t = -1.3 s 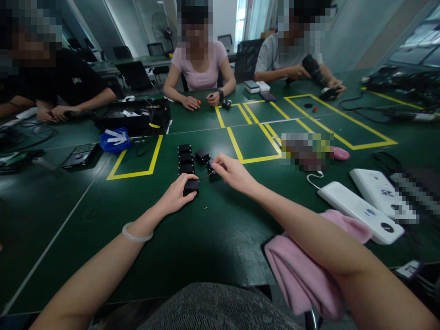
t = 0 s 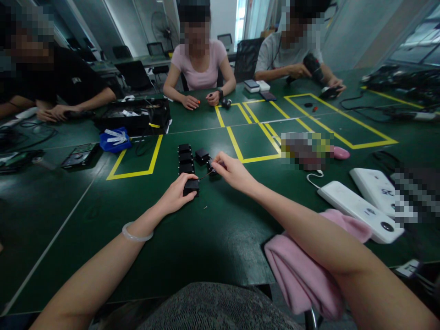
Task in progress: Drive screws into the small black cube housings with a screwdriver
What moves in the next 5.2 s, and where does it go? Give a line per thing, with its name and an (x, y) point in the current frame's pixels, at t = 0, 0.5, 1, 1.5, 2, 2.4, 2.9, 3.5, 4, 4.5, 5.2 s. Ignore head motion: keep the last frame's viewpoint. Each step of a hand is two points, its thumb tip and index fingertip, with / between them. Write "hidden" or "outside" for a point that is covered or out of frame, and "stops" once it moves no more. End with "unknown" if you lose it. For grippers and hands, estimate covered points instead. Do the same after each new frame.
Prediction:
small thin screwdriver: (210, 169) (210, 169) (211, 168) (211, 168) (201, 168) (202, 170) (203, 169) (203, 169) (220, 178) (224, 175) (212, 189)
right hand: (212, 164)/(214, 167) (212, 164)/(216, 168) (212, 165)/(214, 166) (211, 164)/(216, 167) (198, 162)/(202, 163) (197, 161)/(198, 160) (200, 162)/(200, 162) (203, 161)/(200, 162) (219, 170)/(219, 172) (227, 163)/(229, 164) (212, 185)/(213, 186)

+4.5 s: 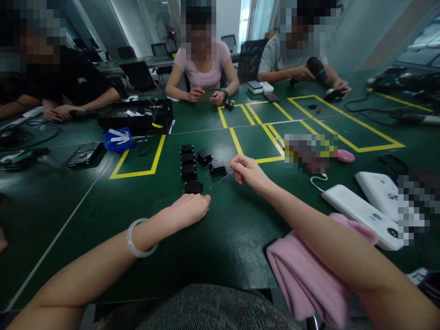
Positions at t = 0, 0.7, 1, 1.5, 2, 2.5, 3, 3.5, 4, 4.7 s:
small thin screwdriver: (226, 176) (215, 190) (215, 183) (227, 175) (228, 170) (230, 161) (214, 169) stops
black cube housing: (193, 188) (193, 189) (196, 188) (203, 188) stops
left hand: (206, 206)/(205, 208) (184, 183)/(189, 182) (184, 184)/(189, 182) (192, 191)/(198, 188) (194, 187)/(210, 181) (203, 188)/(207, 175) stops
right hand: (230, 165)/(232, 165) (215, 186)/(215, 187) (218, 177)/(218, 179) (226, 169)/(229, 171) (229, 164)/(233, 168) (230, 156)/(232, 158) (210, 157)/(217, 164) (212, 159)/(219, 166) stops

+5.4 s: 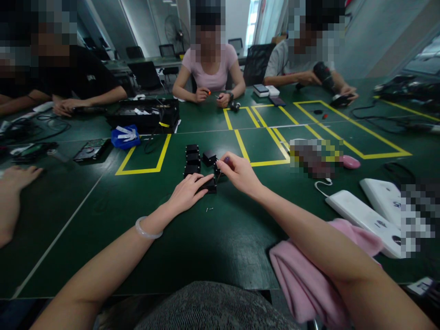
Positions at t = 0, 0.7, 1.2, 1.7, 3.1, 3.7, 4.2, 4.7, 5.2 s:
small thin screwdriver: (220, 171) (220, 171) (226, 169) (233, 171) (232, 175) stops
right hand: (216, 161)/(221, 169) (219, 165)/(219, 164) (222, 158)/(229, 165) (232, 160)/(236, 166) (237, 165)/(233, 167) (232, 166)/(232, 172) (233, 167)/(229, 169) (234, 167)/(230, 166) (232, 167)/(232, 170)

